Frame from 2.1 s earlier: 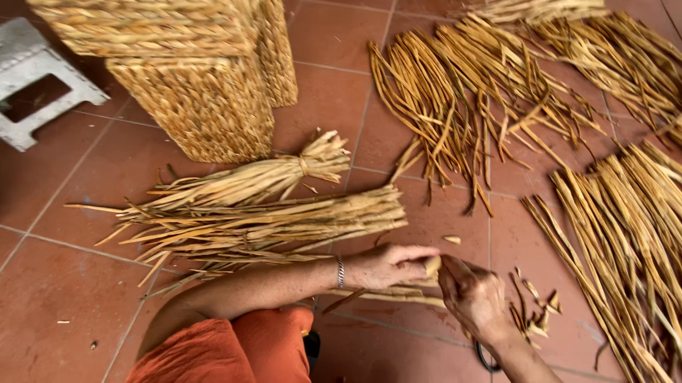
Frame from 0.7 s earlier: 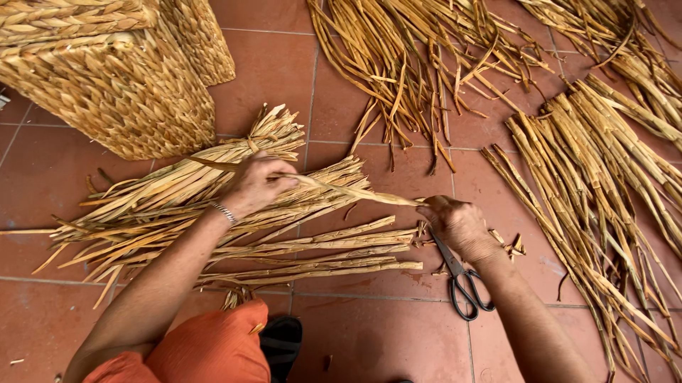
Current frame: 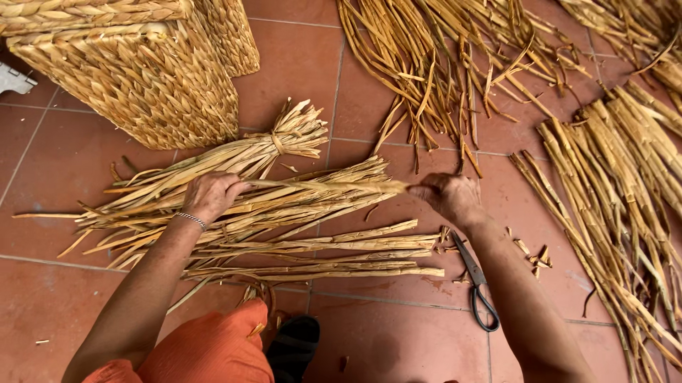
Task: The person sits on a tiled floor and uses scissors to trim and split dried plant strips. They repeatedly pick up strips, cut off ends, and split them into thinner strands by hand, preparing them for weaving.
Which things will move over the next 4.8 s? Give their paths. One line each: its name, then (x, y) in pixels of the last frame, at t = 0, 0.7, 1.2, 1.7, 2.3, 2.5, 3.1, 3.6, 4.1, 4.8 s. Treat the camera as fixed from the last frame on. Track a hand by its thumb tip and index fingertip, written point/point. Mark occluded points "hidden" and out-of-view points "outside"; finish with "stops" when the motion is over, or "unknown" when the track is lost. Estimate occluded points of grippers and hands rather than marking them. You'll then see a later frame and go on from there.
dried plant strip: hidden hidden (334, 236) (358, 232) (388, 218) (393, 215) (397, 217) (395, 236) (390, 231) (400, 249)
left hand: (247, 186)/(234, 191) (226, 205)/(218, 210) (286, 201)/(287, 206) (342, 235)/(348, 232) (383, 222)/(393, 208) (379, 213)/(393, 202) (393, 228)/(390, 229) (388, 235)/(385, 235) (398, 240)/(399, 227) (412, 266)/(413, 241)
right hand: (413, 190)/(422, 186) (380, 166)/(383, 164) (417, 184)/(422, 182) (446, 232)/(446, 229) (435, 239)/(434, 227) (430, 257)/(428, 231) (434, 244)/(430, 229) (436, 252)/(428, 250) (427, 252)/(426, 241) (429, 253)/(424, 243)

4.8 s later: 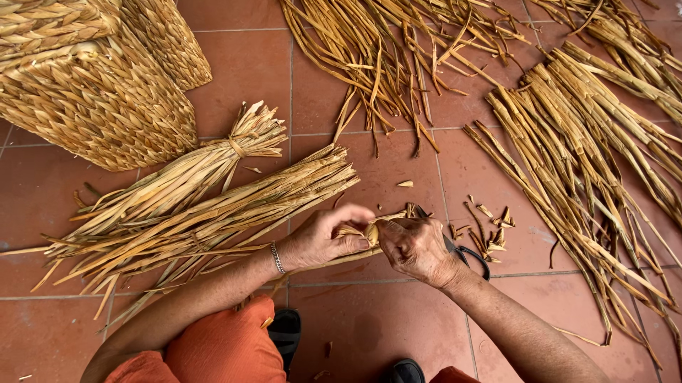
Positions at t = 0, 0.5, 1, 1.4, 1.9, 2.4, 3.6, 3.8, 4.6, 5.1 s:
dried plant strip: (352, 229) (351, 221) (323, 196) (303, 196) (255, 174) (256, 183) hidden hidden hidden hidden
dried plant strip: hidden hidden hidden hidden hidden (309, 241) (262, 173) (264, 175) hidden hidden
dried plant strip: hidden hidden hidden hidden hidden hidden hidden (313, 244) (345, 217) (339, 211)
left hand: (366, 244)/(366, 221) (359, 226)/(361, 218) (331, 206)/(331, 196) (301, 199)/(298, 201) (256, 179)/(256, 175) (259, 185)/(264, 174) (280, 165)/(279, 168) (285, 172)/(282, 162) (343, 218)/(341, 217) (341, 212)/(336, 211)
right hand: (384, 230)/(379, 221) (376, 224)/(371, 224) (414, 196)/(412, 196) (397, 175)/(402, 193) (392, 183)/(391, 185) (390, 228)/(386, 215) (392, 233)/(386, 225) (392, 228)/(389, 223) (389, 223)/(383, 217) (381, 222)/(377, 215)

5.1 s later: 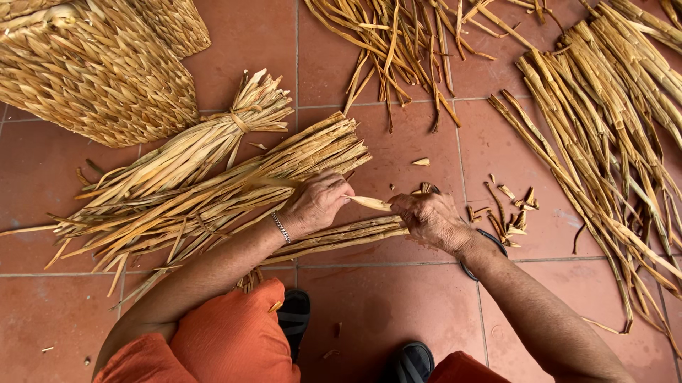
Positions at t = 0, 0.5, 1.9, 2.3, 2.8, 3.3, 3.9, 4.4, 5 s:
dried plant strip: (350, 197) (274, 138) hidden hidden hidden hidden hidden hidden hidden
dried plant strip: hidden (321, 238) (339, 210) (345, 196) (356, 222) (349, 197) (351, 204) (350, 204) (356, 224)
left hand: (351, 198)/(346, 197) (277, 141)/(275, 144) (343, 216)/(343, 207) (340, 198)/(345, 190) (349, 220)/(345, 225) (345, 197)/(345, 189) (346, 205)/(346, 202) (354, 213)/(351, 209) (360, 222)/(360, 228)
right hand: (395, 209)/(390, 201) (414, 212)/(413, 198) (408, 222)/(402, 215) (401, 222)/(396, 216) (410, 209)/(406, 206) (392, 224)/(390, 217) (397, 216)/(392, 216) (394, 222)/(395, 211) (396, 223)/(395, 220)

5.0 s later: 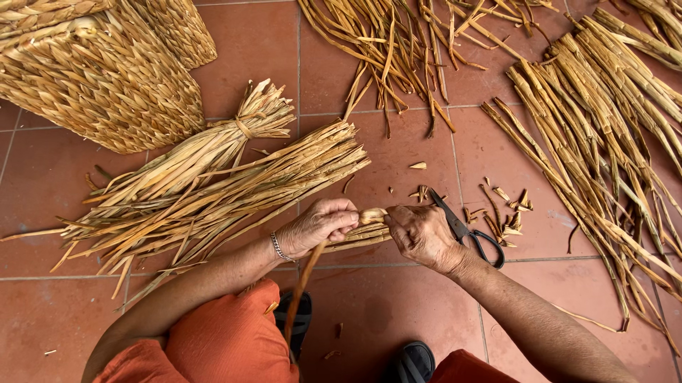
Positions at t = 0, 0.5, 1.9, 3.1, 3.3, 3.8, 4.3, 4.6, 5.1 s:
black-handled scissors: (459, 228) (459, 228) (459, 228) (459, 228) (459, 228) (453, 225) (461, 231) (452, 223) (442, 226)
dried plant strip: (352, 220) (367, 224) (314, 191) (263, 164) hidden hidden hidden hidden hidden
dried plant strip: hidden hidden (312, 242) (352, 237) (345, 242) (369, 257) (405, 254) (406, 251) (410, 259)
left hand: (356, 219)/(355, 225) (368, 234)/(373, 207) (304, 195)/(301, 193) (383, 209)/(380, 204) (384, 204)/(382, 199) (402, 200)/(401, 198) (412, 194)/(412, 196) (404, 190)/(408, 194) (409, 194)/(414, 200)
right hand: (390, 220)/(389, 217) (385, 222)/(385, 215) (398, 192)/(397, 189) (401, 202)/(401, 195) (413, 200)/(413, 190) (467, 262)/(464, 237) (446, 240)/(454, 234) (434, 243)/(444, 223) (424, 248)/(441, 224)

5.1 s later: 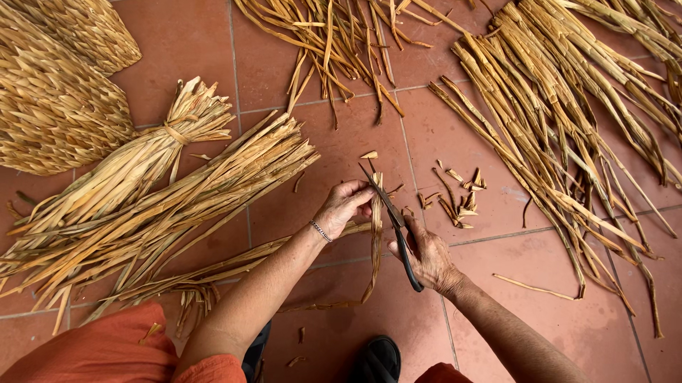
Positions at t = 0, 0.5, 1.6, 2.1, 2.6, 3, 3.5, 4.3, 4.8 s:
black-handled scissors: (399, 226) (410, 216) (426, 218) (427, 216) (399, 231) (397, 231) (407, 215) (407, 228) (407, 228)
dried plant strip: (376, 255) (344, 257) hidden hidden hidden hidden hidden hidden hidden
ribbed dried plant strip: (256, 254) (256, 254) (273, 240) (304, 245) (342, 251) (343, 239) (350, 240) (292, 227) outside
wide pale dried plant strip: (250, 265) (250, 265) (250, 265) (314, 259) (360, 292) (372, 299) (365, 281) (304, 299) (216, 314)
left hand: (371, 189)/(376, 195) (338, 175)/(342, 182) (342, 214)/(337, 204) (370, 228)/(368, 220) (369, 192)/(368, 196) (371, 193)/(373, 200) (371, 191)/(371, 194) (342, 160)/(342, 163) (148, 59)/(118, 33)
right hand: (389, 244)/(406, 216) (401, 228)/(406, 220) (420, 221)/(419, 235) (419, 220)/(419, 234) (389, 238)/(398, 223) (386, 236)/(396, 226) (396, 227)/(413, 220) (388, 222)/(385, 222) (386, 219)/(384, 222)

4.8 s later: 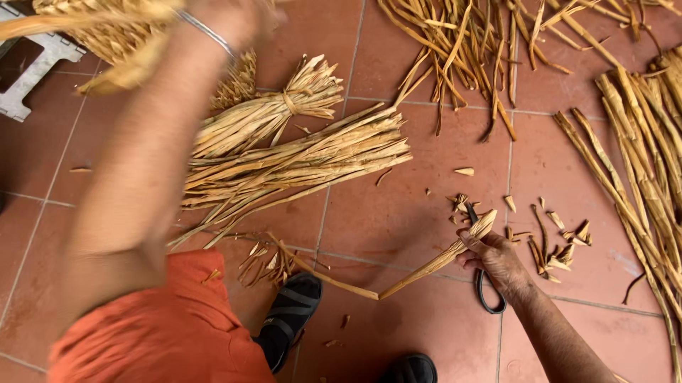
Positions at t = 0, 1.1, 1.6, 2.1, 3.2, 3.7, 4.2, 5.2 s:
wide pale dried plant strip: (405, 282) (439, 206) (404, 179) (404, 173) (448, 223) (439, 210) (453, 229) (472, 232)
left hand: (288, 36)/(269, 10) (430, 213)/(430, 202) (425, 189)/(433, 184) (426, 189)/(428, 188) (440, 221)/(435, 230) (444, 215)/(445, 201) (449, 232)/(446, 235) (467, 234)/(473, 228)
right hand: (464, 235)/(460, 237) (529, 202)/(522, 195) (489, 233)/(487, 217) (496, 228)/(498, 228) (494, 235)/(494, 232) (483, 239)/(482, 234) (487, 236)/(484, 232) (485, 237)/(481, 222)

